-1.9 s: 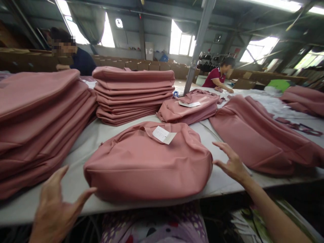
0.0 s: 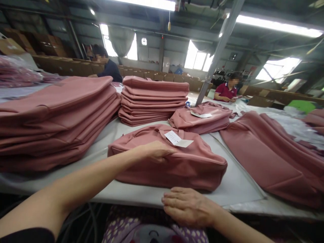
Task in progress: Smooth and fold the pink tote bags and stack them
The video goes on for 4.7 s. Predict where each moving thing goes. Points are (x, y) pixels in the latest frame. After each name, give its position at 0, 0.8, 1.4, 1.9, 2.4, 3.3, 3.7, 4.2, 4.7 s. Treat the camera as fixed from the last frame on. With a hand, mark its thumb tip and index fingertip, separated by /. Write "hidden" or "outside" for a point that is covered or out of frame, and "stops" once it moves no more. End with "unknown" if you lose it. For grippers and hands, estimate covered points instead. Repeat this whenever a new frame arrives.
pink tote bag with hang tags: (167, 157) (158, 154) (157, 153) (156, 157) (155, 156) (156, 157) (164, 156) (173, 159) (172, 161)
left hand: (166, 161)/(175, 157) (160, 172)/(171, 171) (183, 173)/(196, 170) (172, 182)/(190, 179) (169, 184)/(187, 181) (171, 184)/(189, 181) (176, 186)/(189, 181) (144, 168)/(142, 152) (123, 169)/(114, 156)
right hand: (178, 210)/(164, 207) (215, 172)/(217, 179) (217, 182)/(208, 171) (217, 164)/(218, 165) (232, 170)/(230, 178) (217, 158)/(216, 161) (187, 169)/(185, 160) (187, 172)/(185, 164) (192, 174)/(192, 166)

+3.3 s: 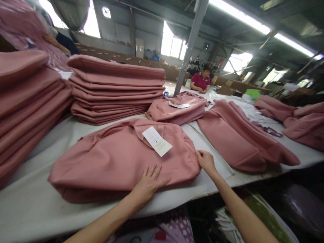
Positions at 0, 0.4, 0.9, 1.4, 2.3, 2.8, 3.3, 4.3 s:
pink tote bag with hang tags: (131, 159) (141, 156) (153, 157) (150, 161) (137, 162) (126, 164) (123, 160) (94, 162)
left hand: (152, 185)/(170, 177) (157, 186)/(170, 176) (109, 182)/(104, 162) (82, 186)/(64, 172) (72, 185)/(71, 172) (55, 197)/(64, 181) (46, 173)/(64, 174) (54, 164)/(59, 172)
right hand: (195, 148)/(195, 150) (167, 166)/(164, 156) (168, 167)/(165, 159) (172, 169)/(172, 159) (109, 198)/(84, 190) (100, 198)/(81, 188) (102, 199)/(75, 195) (94, 203)/(76, 188)

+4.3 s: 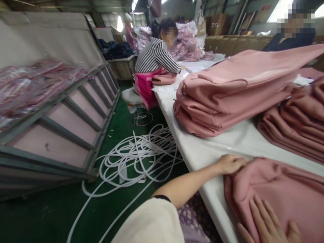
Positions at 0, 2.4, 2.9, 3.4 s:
pink tote bag with hang tags: (296, 213) hidden hidden outside

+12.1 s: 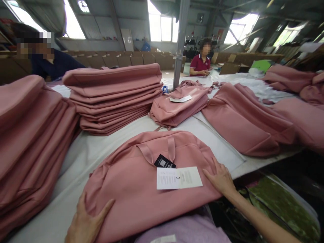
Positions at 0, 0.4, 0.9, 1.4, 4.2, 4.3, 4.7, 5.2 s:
pink tote bag with hang tags: (152, 186) (155, 184) (159, 181) (156, 163) (154, 162) (156, 165) (158, 166) (155, 162)
left hand: (107, 201)/(96, 184) (145, 216)/(152, 197) (148, 210)/(154, 201) (127, 165)/(132, 153) (123, 148)/(121, 155) (123, 147)/(122, 152) (127, 145)/(125, 150) (128, 134)/(129, 138)
right hand: (204, 167)/(212, 156) (198, 199)/(190, 176) (194, 191)/(188, 178) (192, 161)/(187, 151) unknown

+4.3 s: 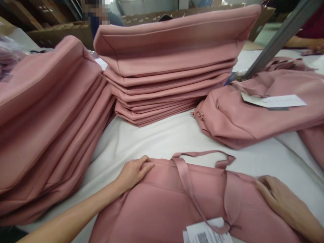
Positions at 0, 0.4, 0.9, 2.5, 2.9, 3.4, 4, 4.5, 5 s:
pink tote bag with hang tags: (192, 216) (194, 216) (193, 213) (184, 215) (193, 215) (195, 218) outside (201, 237) outside
left hand: (152, 163)/(150, 164) (158, 156)/(154, 160) (162, 147)/(162, 149) (193, 182)/(185, 186) (190, 156)/(184, 163) (184, 164)/(179, 163) outside/(183, 231) outside/(171, 239) (100, 213)/(106, 196)
right hand: (256, 183)/(257, 184) (259, 181)/(257, 185) (261, 178)/(260, 181) (198, 187)/(205, 189) (236, 171)/(227, 171) (230, 167)/(232, 175) outside/(233, 231) outside/(206, 239) unknown

